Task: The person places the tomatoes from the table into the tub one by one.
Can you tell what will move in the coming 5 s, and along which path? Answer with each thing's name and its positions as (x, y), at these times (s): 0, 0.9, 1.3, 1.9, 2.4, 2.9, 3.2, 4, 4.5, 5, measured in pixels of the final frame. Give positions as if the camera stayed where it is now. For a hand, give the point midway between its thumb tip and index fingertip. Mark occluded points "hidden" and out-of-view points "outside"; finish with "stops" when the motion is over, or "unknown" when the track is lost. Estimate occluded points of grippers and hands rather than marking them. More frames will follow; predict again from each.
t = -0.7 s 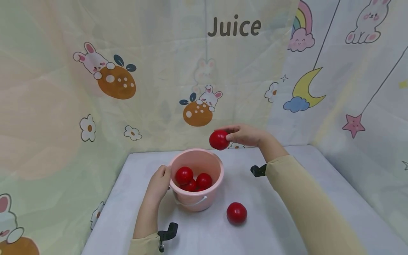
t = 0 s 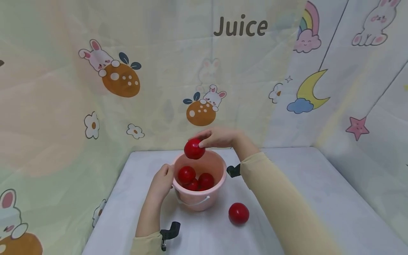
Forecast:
red tomato: (194, 148) (184, 165) (194, 171) stops
right hand: (194, 146) (184, 163) (185, 160) (185, 157) (206, 148) (233, 168) (239, 194) (240, 208) unknown

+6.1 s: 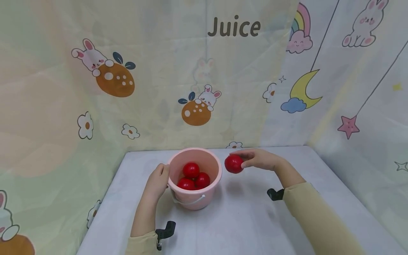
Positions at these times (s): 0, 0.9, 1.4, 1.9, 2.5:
red tomato: (234, 164) (198, 144) (186, 152) (183, 160) (180, 168)
right hand: (236, 162) (200, 142) (187, 151) (184, 158) (182, 165)

